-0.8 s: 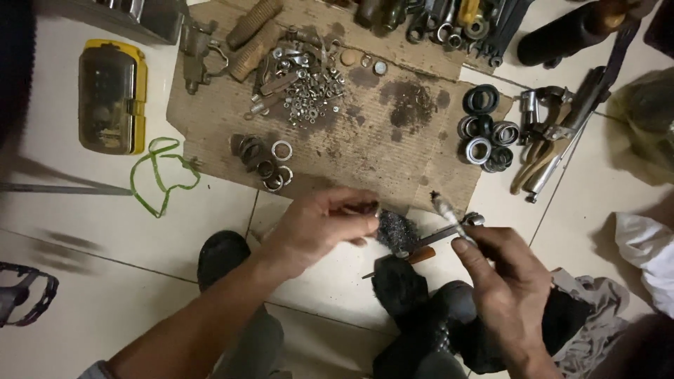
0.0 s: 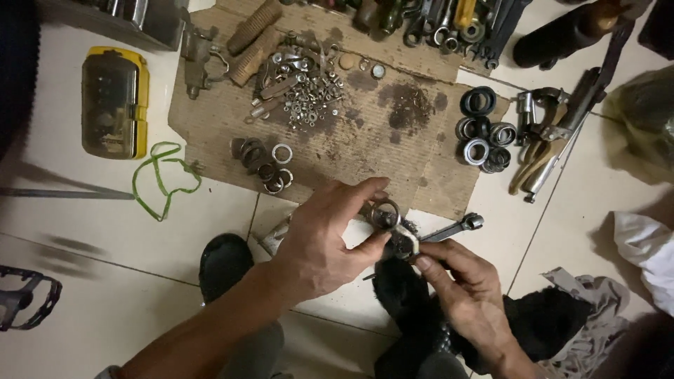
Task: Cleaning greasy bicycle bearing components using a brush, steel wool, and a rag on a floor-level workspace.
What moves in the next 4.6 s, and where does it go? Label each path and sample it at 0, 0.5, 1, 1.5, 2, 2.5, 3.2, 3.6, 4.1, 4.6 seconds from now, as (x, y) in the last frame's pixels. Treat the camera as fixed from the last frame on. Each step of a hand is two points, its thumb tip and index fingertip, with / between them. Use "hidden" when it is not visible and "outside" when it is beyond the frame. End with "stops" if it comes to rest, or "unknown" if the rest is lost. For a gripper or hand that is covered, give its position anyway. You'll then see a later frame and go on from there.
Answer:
small metal bearing ring: (384, 215) (389, 226) (382, 219) (400, 233) (386, 217) (393, 221) (386, 204) (386, 204) (373, 213) (353, 204)
white toothbrush with blackened bristles: (415, 247) (434, 240) (448, 239) (428, 236) (419, 243) (421, 236) (419, 241) (414, 246) (453, 212) (448, 205)
left hand: (387, 230)/(384, 183) (396, 245)/(395, 210) (377, 233)/(385, 189) (393, 237)/(410, 206) (378, 232)/(388, 196) (388, 241)/(402, 208) (379, 216)/(391, 182) (383, 220)/(391, 187) (367, 215)/(372, 202) (345, 204)/(352, 195)
right hand: (418, 263)/(412, 252) (441, 244)/(449, 235) (446, 253)/(440, 242) (405, 240)/(403, 245) (417, 259)/(410, 251) (420, 247)/(410, 252) (417, 255)/(401, 254) (412, 258)/(404, 269) (452, 208)/(447, 214) (452, 226)/(463, 227)

